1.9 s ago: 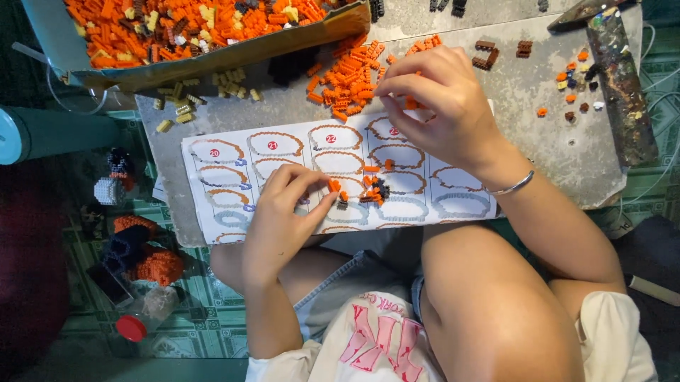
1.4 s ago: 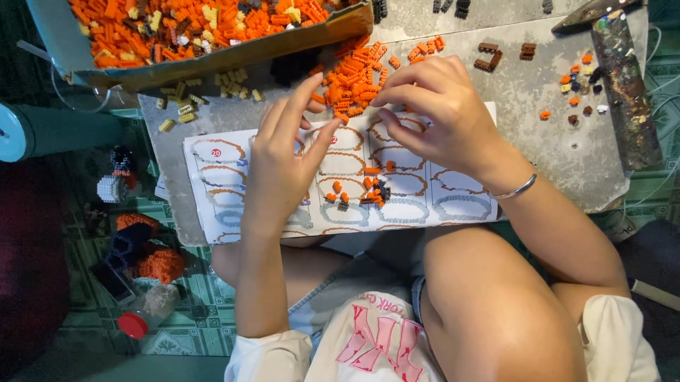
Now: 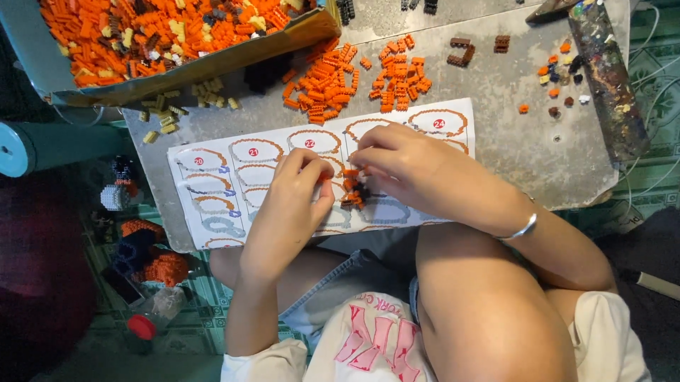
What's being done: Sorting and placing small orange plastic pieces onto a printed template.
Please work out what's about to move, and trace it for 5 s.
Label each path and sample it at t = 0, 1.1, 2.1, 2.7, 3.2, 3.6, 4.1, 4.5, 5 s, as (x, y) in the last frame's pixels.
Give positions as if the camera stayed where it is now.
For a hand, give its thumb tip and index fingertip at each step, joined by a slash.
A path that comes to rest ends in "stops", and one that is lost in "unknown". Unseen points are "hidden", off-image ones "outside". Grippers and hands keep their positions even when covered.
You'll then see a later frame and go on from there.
left hand: (328, 185)/(329, 178) (369, 131)/(374, 109) (325, 92)/(327, 84) (301, 82)/(305, 71) (281, 79)/(289, 71) stops
right hand: (368, 173)/(358, 166) (437, 84)/(435, 71) (370, 56)/(387, 55) (378, 58)/(386, 50) (363, 153)/(352, 157) (386, 83)/(384, 88) (351, 164)/(342, 166) (353, 185)/(338, 190) (409, 118)/(405, 114)

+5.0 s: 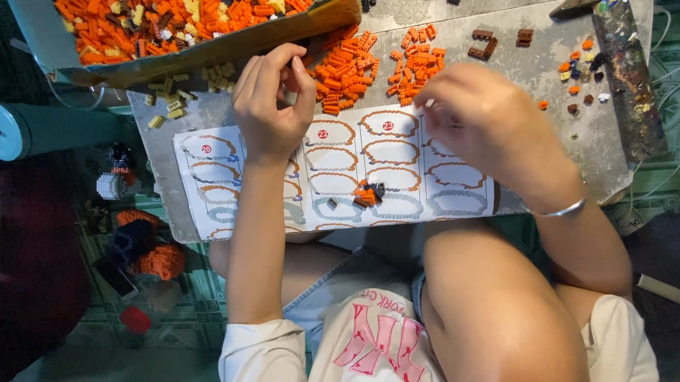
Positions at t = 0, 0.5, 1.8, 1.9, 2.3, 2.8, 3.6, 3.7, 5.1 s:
small orange brick: hidden hidden (359, 97) (360, 95) (353, 86) (358, 91) (551, 68) (567, 66) hidden
left hand: (294, 62)/(304, 53) (293, 61)/(303, 54) (353, 105)/(352, 90) (354, 104)/(352, 92) (352, 103)/(350, 81) (354, 101)/(353, 86) (324, 72)/(330, 64) (325, 72)/(331, 63) (286, 64)/(299, 63)
right hand: (426, 109)/(422, 105) (368, 210)/(372, 188) (362, 101)/(366, 80) (360, 102)/(363, 80) (365, 103)/(357, 86) (366, 93)/(366, 85) (595, 67)/(592, 41) (565, 75)/(565, 48) (388, 180)/(366, 179)

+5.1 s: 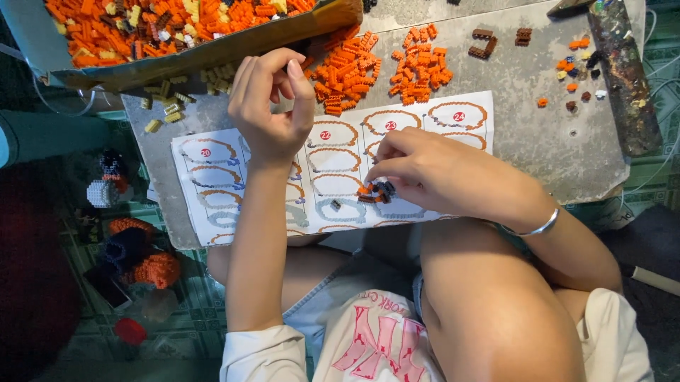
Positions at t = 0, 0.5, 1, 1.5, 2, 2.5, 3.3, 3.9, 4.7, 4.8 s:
left hand: (292, 65)/(305, 64) (292, 65)/(304, 63) (282, 61)/(296, 61) (283, 59)/(297, 61) (283, 59)/(297, 62) (280, 59)/(296, 61) stops
right hand: (393, 180)/(371, 180) (386, 176)/(382, 171) (479, 13)/(474, 8) (431, 125)/(413, 101) (383, 185)/(370, 188) (392, 166)/(394, 165) (389, 207)/(392, 198) (390, 199)/(388, 198) (395, 187)/(398, 185) (399, 172)/(401, 173)

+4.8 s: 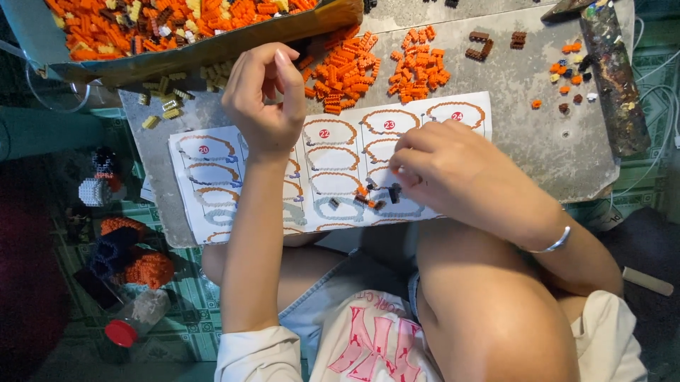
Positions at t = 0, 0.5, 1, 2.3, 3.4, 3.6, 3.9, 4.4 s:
left hand: (281, 57)/(297, 62) (281, 56)/(297, 62) (280, 56)/(297, 62) (279, 54)/(296, 61) (166, 97)/(186, 72) (164, 92)/(187, 67) (177, 82)/(190, 55) (187, 69)/(201, 34)
right hand: (398, 171)/(400, 171) (381, 210)/(391, 201) (371, 201)/(370, 204) (400, 213)/(387, 189) (340, 98)/(322, 93) (299, 69)/(283, 55) (375, 75)/(365, 75) (400, 203)/(387, 177)

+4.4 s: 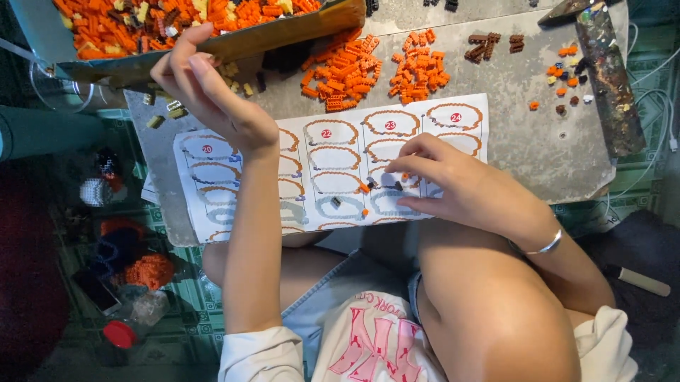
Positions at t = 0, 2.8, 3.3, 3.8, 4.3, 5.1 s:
right hand: (401, 202)/(388, 177) (584, 38)/(581, 17) (386, 193)/(367, 176) (369, 220)/(383, 217) (448, 180)/(448, 176) (379, 178)/(369, 169)

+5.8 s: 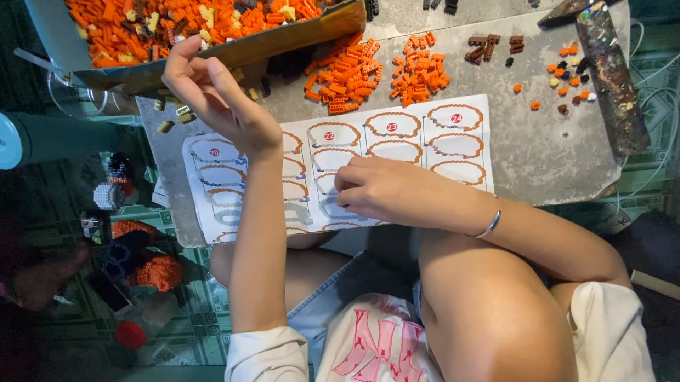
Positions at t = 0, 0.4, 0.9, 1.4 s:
left hand: (211, 70)/(202, 48) (232, 96)/(205, 75) (297, 139)/(278, 132) (269, 366)/(243, 343)
right hand: (344, 205)/(349, 204) (373, 181)/(366, 177) outside outside

